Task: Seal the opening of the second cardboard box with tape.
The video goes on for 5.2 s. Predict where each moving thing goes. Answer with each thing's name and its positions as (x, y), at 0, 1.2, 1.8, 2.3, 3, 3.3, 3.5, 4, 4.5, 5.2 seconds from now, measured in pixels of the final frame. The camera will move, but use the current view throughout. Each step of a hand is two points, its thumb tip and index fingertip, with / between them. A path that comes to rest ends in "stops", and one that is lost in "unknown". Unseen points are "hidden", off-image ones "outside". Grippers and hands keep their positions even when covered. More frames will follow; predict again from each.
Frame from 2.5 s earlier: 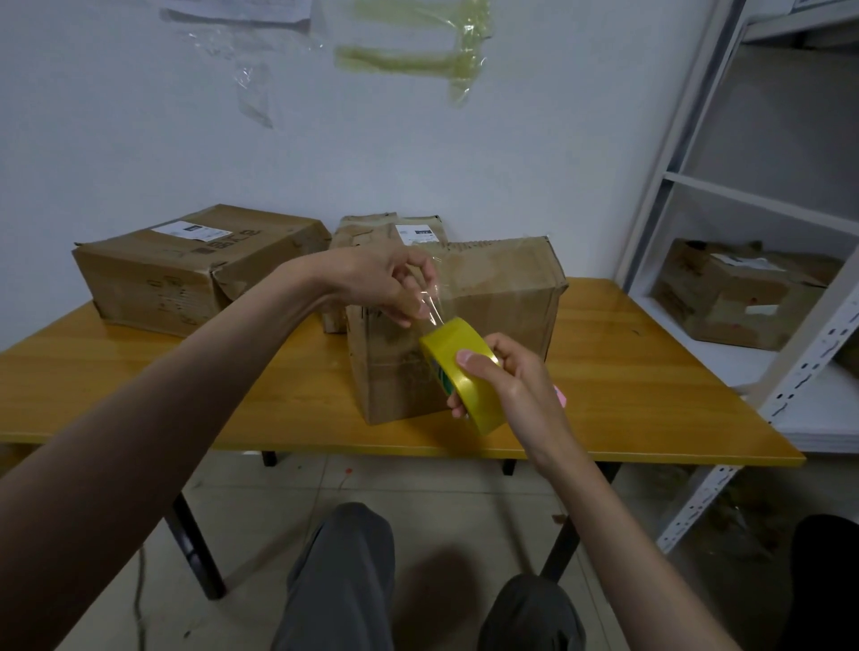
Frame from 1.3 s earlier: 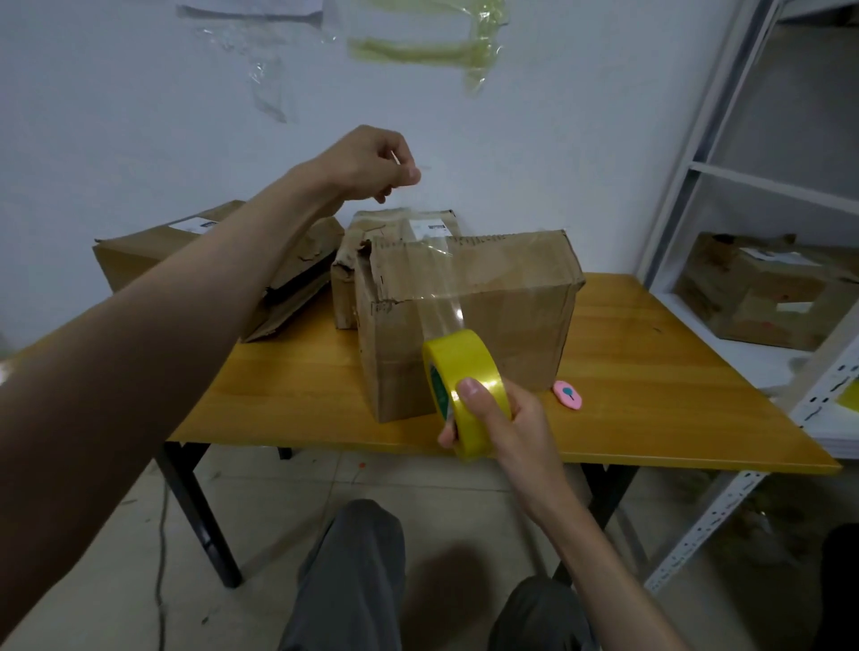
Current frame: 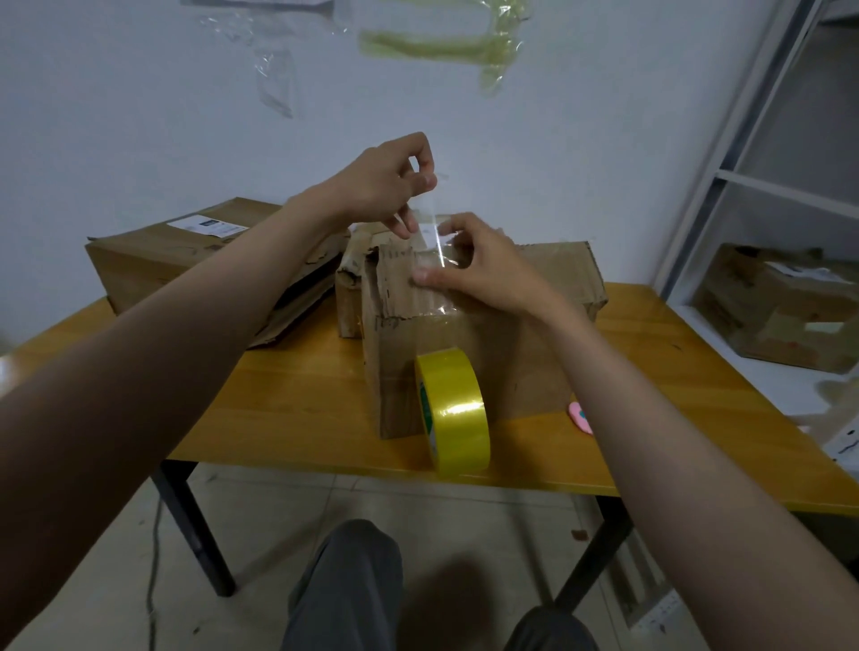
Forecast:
yellow packing tape roll: (452, 411) (452, 415) (451, 419) (451, 419) (451, 419) (451, 419) (445, 406) (444, 460) (447, 463) (455, 464)
left hand: (432, 173)/(428, 180) (416, 221)/(412, 226) (412, 245)/(412, 244) (411, 257)/(405, 239) (445, 295)/(436, 262) (471, 336)/(443, 265) (467, 318)/(438, 266) (470, 314)/(439, 270) (402, 331)/(391, 261) (392, 333)/(389, 280)
right hand: (413, 276)/(441, 230) (416, 272)/(431, 270) (422, 276)/(425, 262) (418, 274)/(410, 267) (486, 258)/(470, 253) (491, 382)/(484, 389) (444, 435)/(425, 434) (442, 420)/(430, 460) (431, 423)/(422, 449) (436, 420)/(426, 441)

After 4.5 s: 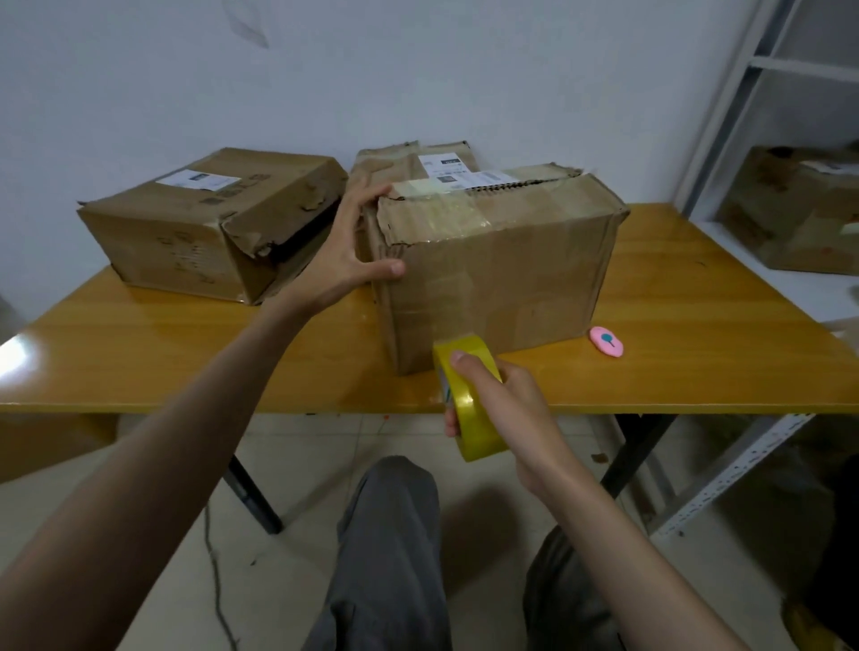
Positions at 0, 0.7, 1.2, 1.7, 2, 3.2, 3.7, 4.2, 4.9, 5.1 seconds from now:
yellow packing tape roll: (470, 396) (479, 397) (486, 381) (507, 317) (505, 325) (422, 225) (454, 217) (444, 221) (514, 282) (518, 306)
cardboard box with shipping label and orange patch: (494, 266) (494, 261) (500, 263) (492, 260) (470, 274) (465, 309) (462, 317) (460, 325) (466, 329) (465, 331)
left hand: (414, 263)/(394, 191) (404, 267)/(394, 214) (413, 243)/(397, 215) (389, 192)/(378, 226) (360, 213)/(356, 235) (317, 243)/(330, 261) (379, 257)/(397, 232) (383, 279)/(387, 239) stops
right hand: (453, 354)/(446, 380) (458, 351)/(449, 373) (465, 354)/(458, 361) (499, 331)/(512, 322) (497, 388)/(561, 345) (408, 277)/(464, 240) (443, 242)/(485, 212) (436, 247)/(475, 207) (516, 270)/(525, 190) (517, 299)/(521, 223)

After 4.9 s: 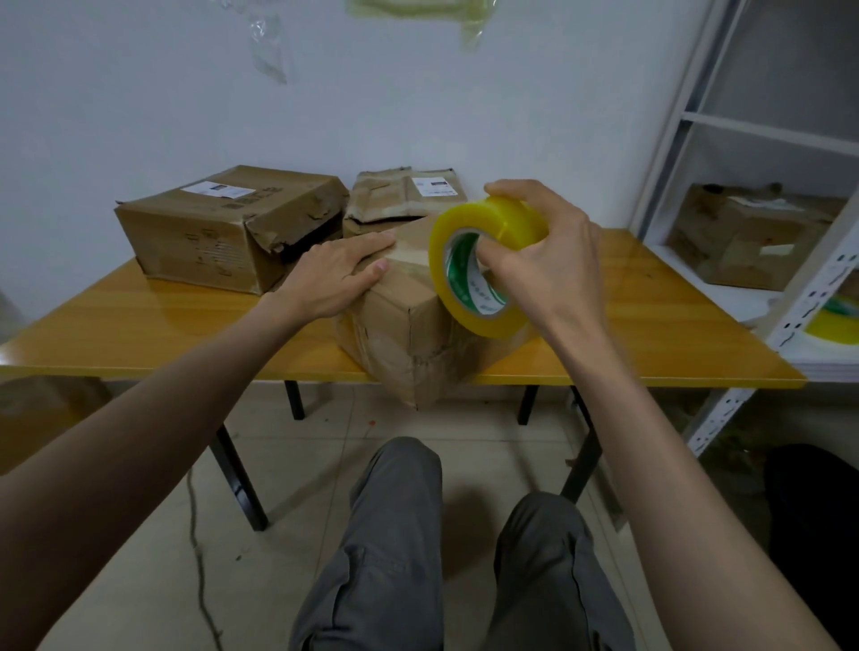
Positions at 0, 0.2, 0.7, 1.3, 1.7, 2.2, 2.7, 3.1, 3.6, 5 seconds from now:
yellow packing tape roll: (487, 267) (489, 287) (494, 346) (492, 337) (460, 186) (390, 164) (363, 168) (362, 169) (367, 174) (435, 287)
cardboard box with shipping label and orange patch: (450, 302) (449, 303) (445, 297) (442, 295) (453, 257) (437, 268) (428, 273) stops
left hand: (384, 257)/(393, 235) (385, 257)/(392, 235) (372, 236)/(384, 226) (340, 239)/(349, 248) (340, 259)/(367, 287) (323, 266)/(348, 301) (344, 227)/(326, 190) (379, 261)/(325, 188) (379, 253)/(329, 194) (373, 253)/(353, 194)
right hand: (483, 236)/(490, 184) (484, 257)/(488, 207) (500, 349)/(515, 284) (457, 381)/(492, 343) (451, 235)/(482, 203) (369, 189)/(412, 180) (338, 176)/(375, 174) (337, 173)/(367, 175) (346, 175)/(369, 191) (446, 223)/(425, 267)

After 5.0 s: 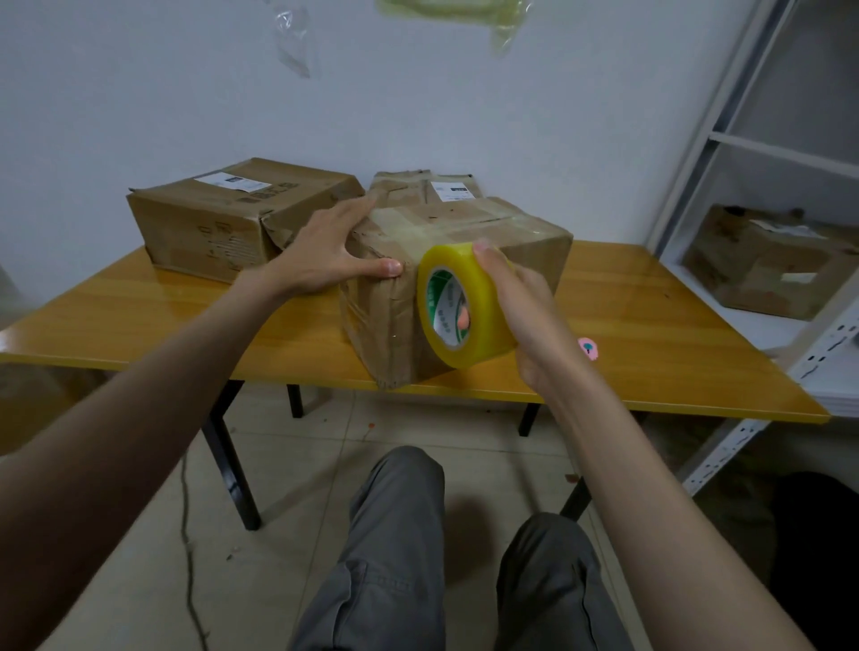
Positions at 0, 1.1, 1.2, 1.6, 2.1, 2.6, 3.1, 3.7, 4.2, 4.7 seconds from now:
yellow packing tape roll: (464, 303) (508, 328) (517, 321) (598, 301) (616, 261) (644, 230) (623, 185) (522, 209) (573, 211) (683, 255)
cardboard box with shipping label and orange patch: (450, 285) (482, 287) (482, 287) (505, 283) (509, 276) (528, 277) (573, 288) (548, 293) stops
left hand: (397, 261)/(378, 197) (379, 248)/(394, 278) (386, 249)/(400, 273) (442, 258)/(437, 271) (454, 277)/(450, 285) (476, 293)/(472, 300) (526, 325)/(534, 349) (527, 263)/(495, 218) (517, 275)/(510, 221) (516, 274)/(513, 222)
right hand: (481, 237)/(455, 282) (541, 314)/(511, 311) (556, 310)/(520, 308) (672, 300)/(629, 293) (585, 279)/(606, 278) (619, 255)/(637, 242) (640, 213)/(650, 202) (545, 218)/(561, 204) (597, 212)/(600, 193) (711, 247)/(701, 206)

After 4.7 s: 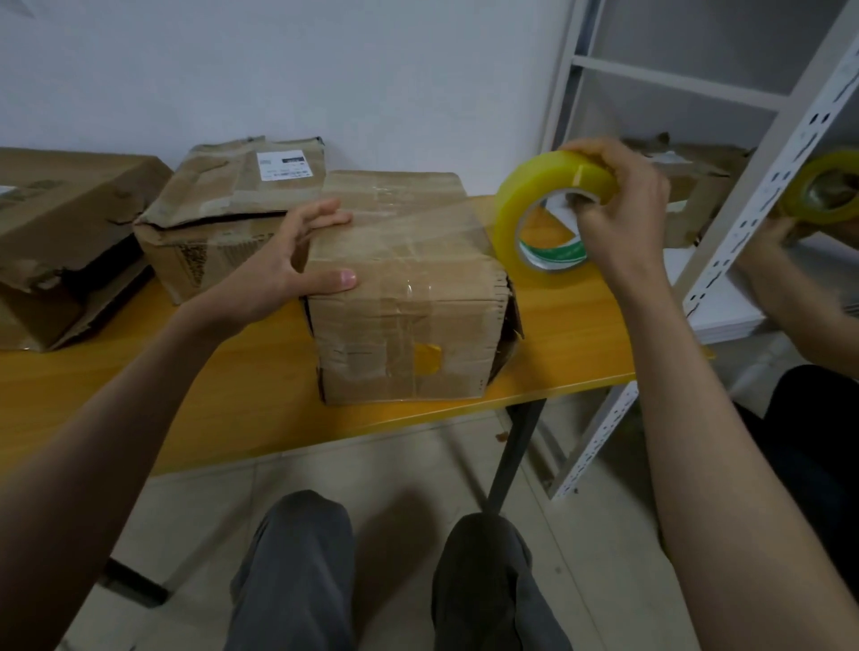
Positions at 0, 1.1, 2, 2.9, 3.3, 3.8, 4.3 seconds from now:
yellow packing tape roll: (553, 219) (536, 211) (521, 145) (377, 181) (486, 156) (529, 157) (555, 205)
cardboard box with shipping label and orange patch: (407, 289) (407, 263) (451, 255) (412, 280) stops
left hand: (353, 280)/(344, 205) (311, 268)/(348, 254) (352, 306)/(353, 295) (374, 256)/(351, 181) (371, 255)/(354, 220) stops
right hand: (581, 205)/(563, 155) (529, 235)/(543, 209) (533, 155)/(543, 119) (413, 197)/(404, 134) (530, 144)/(503, 71) (575, 126)/(558, 73) (583, 197)/(576, 168)

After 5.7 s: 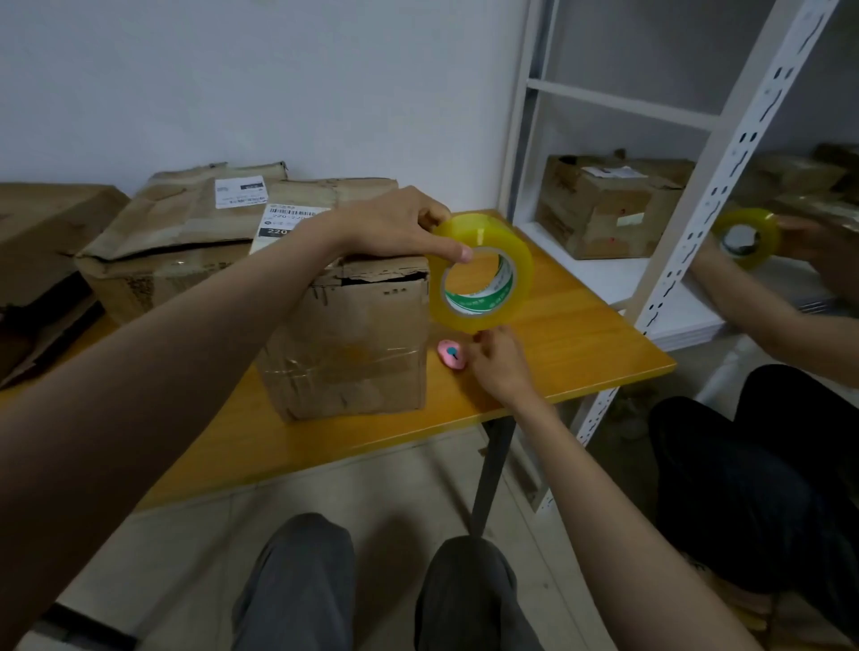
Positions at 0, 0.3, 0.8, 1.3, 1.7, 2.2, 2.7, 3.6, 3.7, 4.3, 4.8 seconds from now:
small pink box cutter: (451, 354) (465, 346) (511, 304) (427, 197) (405, 213) (398, 223) (399, 228) (479, 329) (464, 326) stops
left hand: (475, 254)/(440, 256) (471, 240)/(437, 254) (468, 222)/(457, 249) (436, 235)/(430, 243) (425, 231)/(433, 244) (427, 242)/(433, 241) (422, 245)/(428, 246) (465, 223)/(434, 240) (463, 221)/(437, 245) (427, 244)/(454, 250) (480, 217)/(421, 241)
right hand: (461, 347)/(462, 353) (468, 358)/(460, 357) (518, 306)/(505, 306) (448, 214)/(444, 196) (438, 221)/(442, 215) (436, 231)/(435, 219) (429, 234)/(428, 226) (492, 327)/(496, 328) (498, 307)/(485, 317) (488, 277)/(496, 246) (503, 257)/(515, 246)

